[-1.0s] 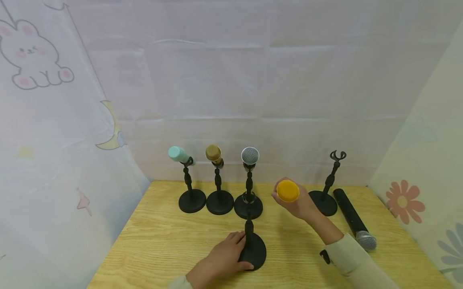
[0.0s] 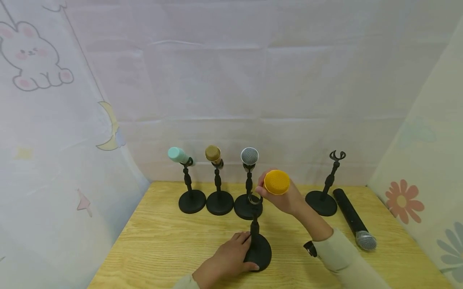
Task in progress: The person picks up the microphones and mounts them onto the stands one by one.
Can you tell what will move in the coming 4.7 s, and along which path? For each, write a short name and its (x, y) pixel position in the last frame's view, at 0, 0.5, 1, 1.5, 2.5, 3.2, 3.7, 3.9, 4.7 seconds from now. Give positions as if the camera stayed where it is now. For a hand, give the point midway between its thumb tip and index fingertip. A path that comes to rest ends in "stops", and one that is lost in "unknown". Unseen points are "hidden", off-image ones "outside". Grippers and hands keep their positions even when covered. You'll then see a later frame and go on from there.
orange microphone: (277, 183) (264, 183) (255, 182) (257, 187) (257, 192) (258, 194) (259, 198) stops
right hand: (262, 190) (255, 187) (249, 187) (248, 195) (250, 193) (250, 195) (250, 197) stops

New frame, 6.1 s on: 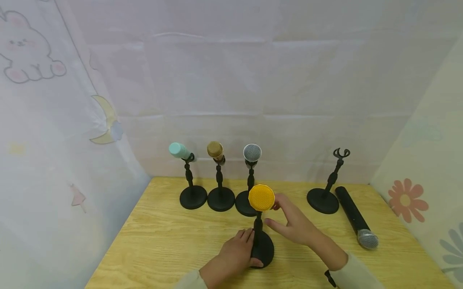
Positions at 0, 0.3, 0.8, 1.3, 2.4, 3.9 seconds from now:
left hand: (264, 250) (264, 250) (263, 250) (261, 249) (263, 231) (265, 232)
right hand: (269, 212) (266, 226) (262, 244) (262, 250) stops

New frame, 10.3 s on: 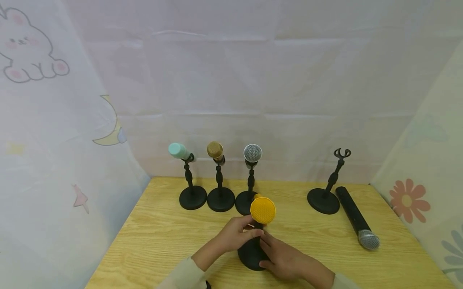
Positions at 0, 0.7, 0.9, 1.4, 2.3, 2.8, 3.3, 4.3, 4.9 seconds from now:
orange microphone: (263, 210) (263, 210) (263, 210) (263, 209) (261, 209) (252, 208) (235, 207) (187, 202) (164, 194)
black microphone stand: (257, 241) (257, 240) (257, 240) (257, 239) (257, 240) (249, 239) (236, 238) (197, 233) (177, 225)
left hand: (269, 231) (257, 249) (258, 250) (259, 253) (258, 254) (251, 252) (239, 251) (202, 247) (183, 241)
right hand: (262, 254) (264, 255) (264, 254) (263, 254) (263, 255) (256, 253) (242, 251) (205, 246) (188, 239)

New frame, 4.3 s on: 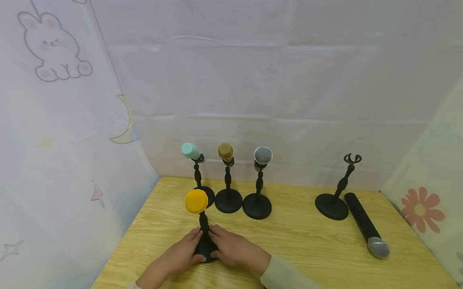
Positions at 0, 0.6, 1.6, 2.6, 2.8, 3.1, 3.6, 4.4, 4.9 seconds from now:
orange microphone: (196, 201) (174, 193) (157, 173) (156, 160) (154, 159) (155, 156) stops
black microphone stand: (205, 232) (187, 224) (171, 203) (169, 191) (169, 189) (168, 185) stops
left hand: (209, 247) (191, 240) (176, 219) (173, 206) (173, 204) (172, 202) (173, 204) (215, 216) (253, 223)
right hand: (213, 245) (196, 238) (181, 220) (180, 215) (181, 218) (190, 222) (226, 228) (297, 225) (337, 221)

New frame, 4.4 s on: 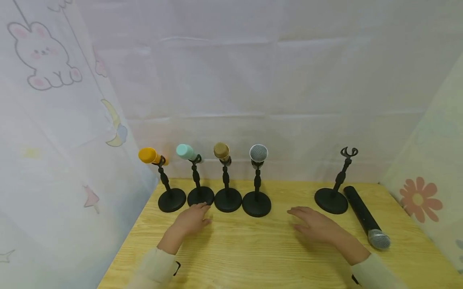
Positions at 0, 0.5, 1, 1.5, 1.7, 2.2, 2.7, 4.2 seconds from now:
black microphone stand: (338, 185) (338, 185) (338, 185) (338, 185) (338, 185) (338, 185) (337, 184) (299, 217)
black microphone with silver head: (365, 216) (365, 216) (366, 217) (365, 217) (362, 215) (361, 215) (361, 212) (344, 198)
left hand: (215, 215) (253, 221) (290, 220) (316, 213) (321, 212) (336, 207) (341, 206) (299, 242)
right hand: (296, 221) (336, 215) (368, 211) (368, 217) (366, 220) (362, 217) (360, 214) (340, 196)

